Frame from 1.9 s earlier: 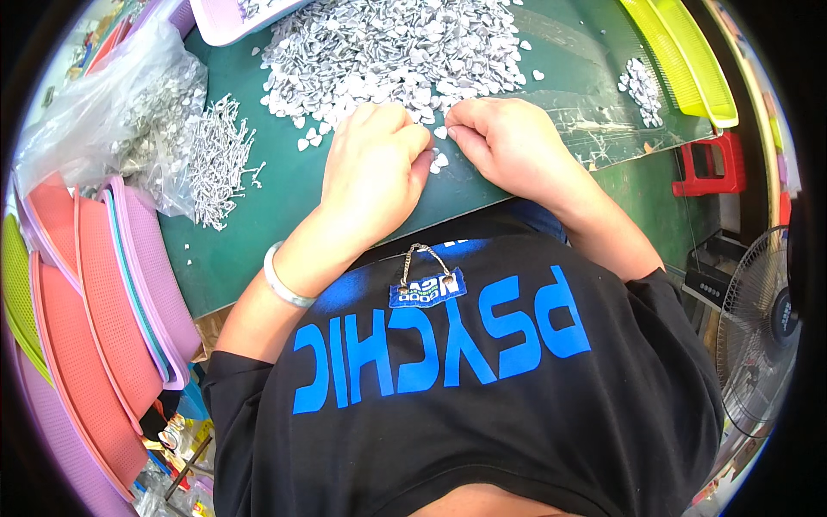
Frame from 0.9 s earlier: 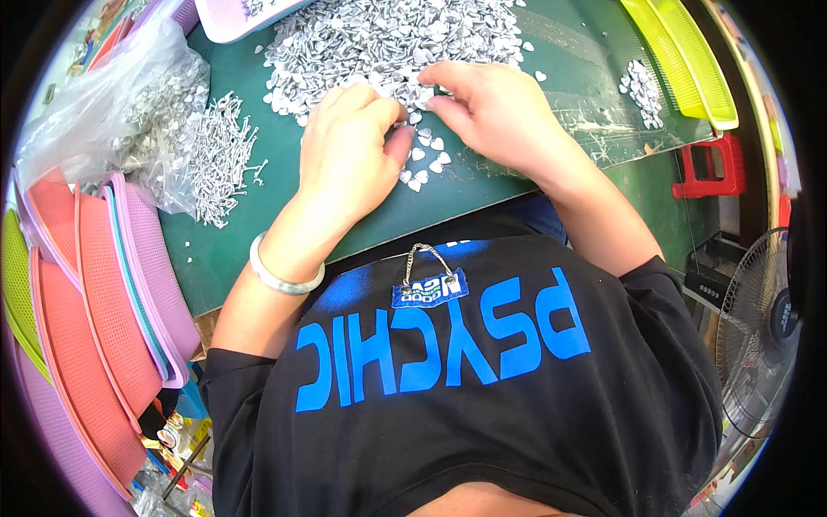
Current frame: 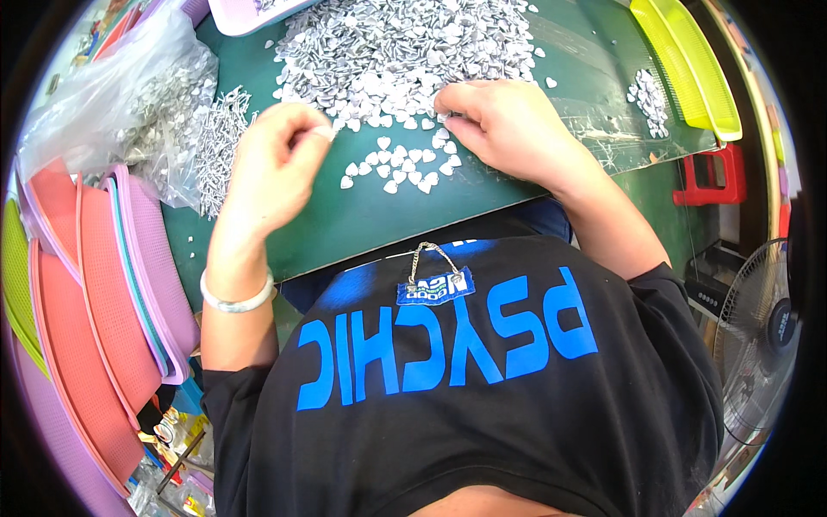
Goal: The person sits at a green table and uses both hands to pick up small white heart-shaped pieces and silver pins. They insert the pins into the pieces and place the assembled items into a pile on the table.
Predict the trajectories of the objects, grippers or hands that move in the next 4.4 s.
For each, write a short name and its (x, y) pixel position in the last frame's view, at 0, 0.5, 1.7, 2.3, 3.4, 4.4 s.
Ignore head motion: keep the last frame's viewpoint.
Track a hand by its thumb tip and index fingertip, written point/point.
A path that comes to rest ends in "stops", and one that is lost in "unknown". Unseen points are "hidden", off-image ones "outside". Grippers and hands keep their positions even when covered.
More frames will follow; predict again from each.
left hand: (323, 134)/(322, 138) (251, 143)/(253, 131) (367, 132)/(389, 122) (353, 151)/(378, 143) (343, 130)/(348, 118) (310, 137)/(315, 122)
right hand: (449, 118)/(448, 112) (435, 123)/(436, 119) (421, 125)/(424, 125) (433, 144)/(416, 138) (386, 129)/(387, 125) (346, 136)/(350, 126)

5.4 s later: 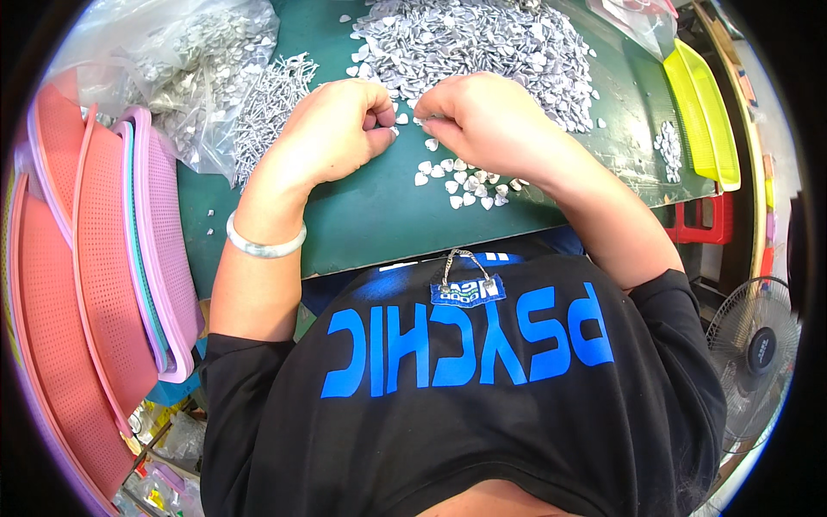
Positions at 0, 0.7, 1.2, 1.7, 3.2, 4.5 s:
left hand: (382, 138)/(377, 124) (365, 137)/(371, 125) (371, 140)/(385, 133) (376, 146)/(396, 145) (380, 135)/(404, 128) (395, 126)/(420, 110)
right hand: (428, 124)/(427, 121) (440, 111)/(438, 113) (463, 147)/(437, 140) (464, 140)/(433, 125) (486, 149)/(469, 133) (463, 127)/(451, 120)

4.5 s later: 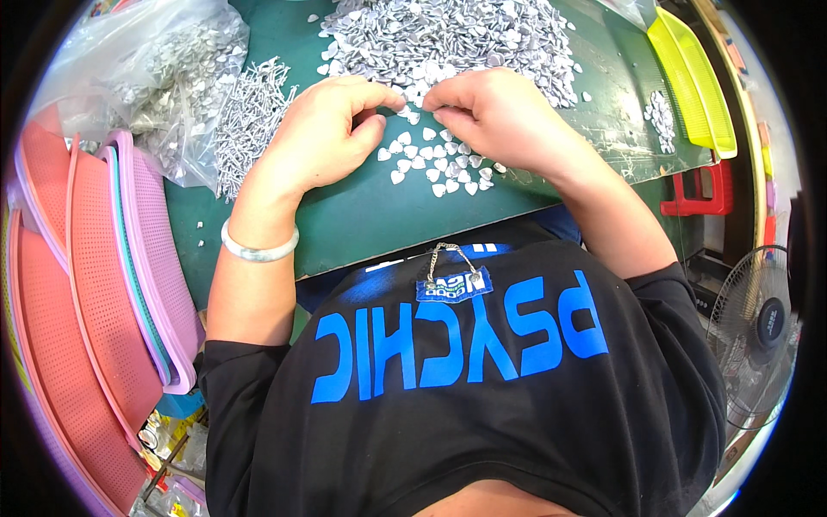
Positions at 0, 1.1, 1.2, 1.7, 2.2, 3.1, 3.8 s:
left hand: (372, 120)/(396, 101) (373, 125)/(385, 106) (374, 126)/(386, 107) (372, 128)/(386, 112) (376, 129)/(403, 111) (372, 129)/(387, 110) (375, 129)/(400, 120)
right hand: (441, 114)/(428, 108) (438, 129)/(416, 118) (443, 128)/(422, 118) (446, 124)/(436, 117) (443, 118)/(433, 111) (417, 123)/(416, 121) (430, 112)/(422, 107)

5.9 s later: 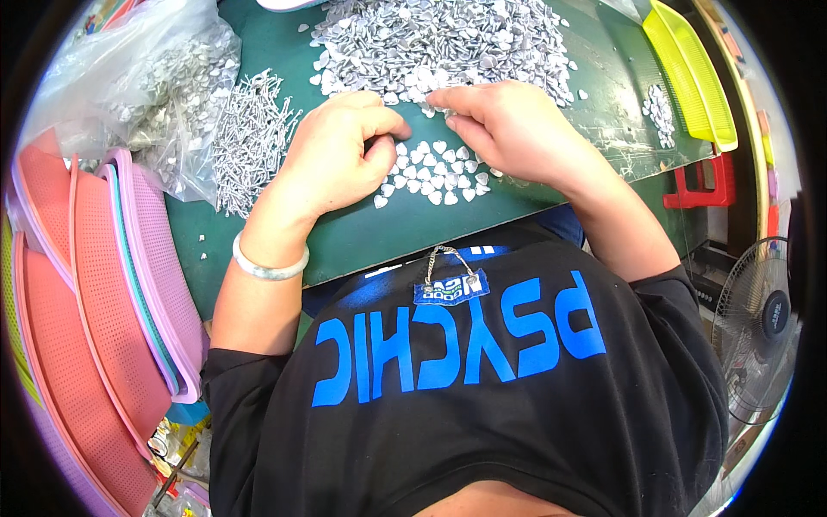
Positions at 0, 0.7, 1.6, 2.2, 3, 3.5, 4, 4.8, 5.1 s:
silver pin: hidden hidden hidden hidden hidden (451, 123) (453, 121) (279, 86) hidden
small white heart-shaped piece: hidden hidden hidden (504, 83) (509, 61) hidden hidden hidden hidden
left hand: (379, 133)/(399, 127) (386, 134)/(404, 123) (377, 121)/(395, 108) (407, 138)/(438, 123) (421, 118)/(425, 111) (421, 122)/(421, 116) (444, 131)/(444, 120) (271, 87)/(267, 83) (356, 93)/(367, 84)
right hand: (452, 126)/(431, 112) (449, 133)/(435, 125) (436, 127)/(432, 119) (510, 58)/(488, 66) (507, 49)/(496, 51) (467, 114)/(466, 108) (468, 116)/(462, 111) (463, 121)/(447, 109) (464, 133)/(451, 120)

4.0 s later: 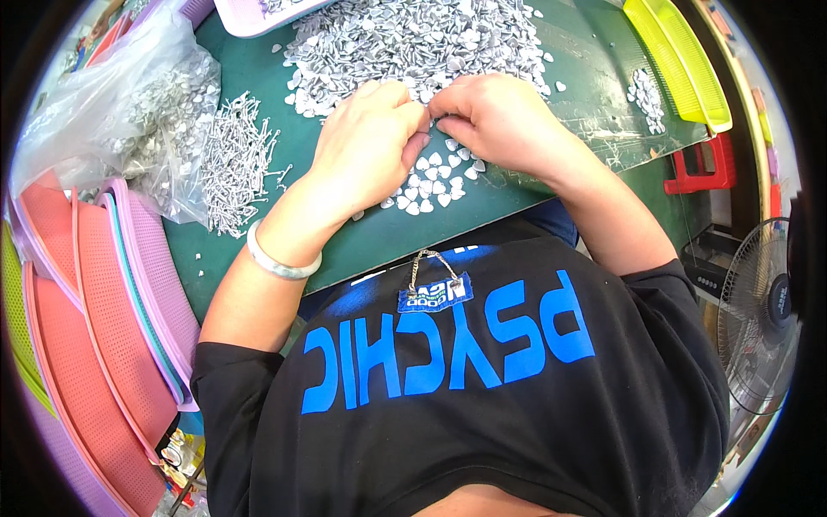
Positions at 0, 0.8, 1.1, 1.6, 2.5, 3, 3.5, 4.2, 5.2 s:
silver pin: (428, 127) (259, 106) hidden hidden hidden hidden hidden hidden hidden
small white heart-shaped piece: hidden hidden hidden hidden (409, 130) (528, 95) (616, 82) stops
left hand: (419, 138)/(418, 126) (252, 109)/(248, 105) (328, 109)/(339, 99) (362, 129)/(380, 116) (359, 140)/(388, 126) (361, 140)/(385, 129) (391, 136)/(390, 132) (376, 147)/(391, 139) (365, 130)/(389, 120)
right hand: (443, 120)/(437, 115) (437, 126)/(421, 115) (439, 137)/(426, 126) (414, 139)/(406, 136) (434, 137)/(421, 128) (420, 134)/(417, 128) (618, 68)/(619, 65) (452, 124)/(446, 114) (434, 137)/(424, 128)

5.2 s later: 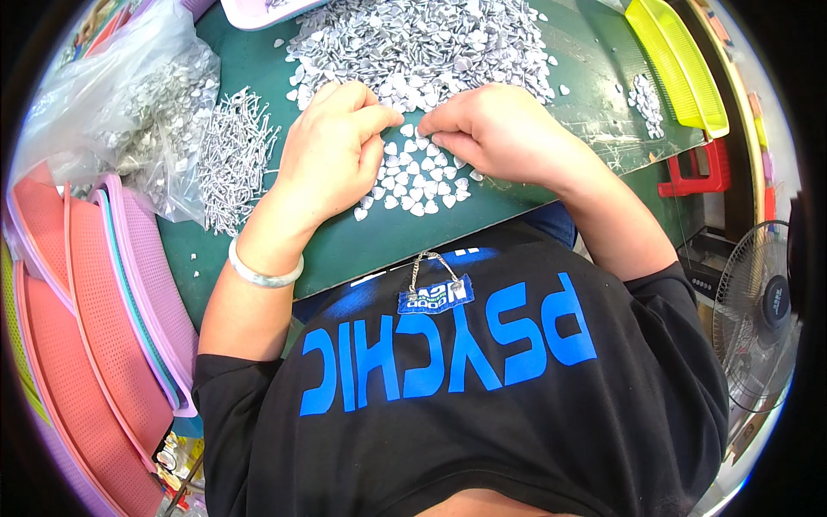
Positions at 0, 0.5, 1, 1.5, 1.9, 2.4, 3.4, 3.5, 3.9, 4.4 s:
small white heart-shaped piece: hidden hidden hidden hidden hidden hidden hidden hidden (480, 63) (543, 58)
left hand: (369, 129)/(394, 119) (394, 134)/(400, 124) (390, 142)/(418, 132) (385, 130)/(405, 117) (381, 127)/(405, 115) (385, 125)/(406, 111) (378, 140)/(409, 130) (377, 139)/(407, 130) (375, 132)/(394, 127) (367, 130)/(385, 123)
right hand: (439, 137)/(429, 127) (434, 134)/(426, 129) (452, 123)/(443, 120) (448, 117)/(438, 111) (437, 131)/(432, 127) (438, 117)/(431, 114) (433, 111)/(434, 113) (432, 110)/(434, 111) (488, 57)/(484, 71) (553, 56)/(545, 60)

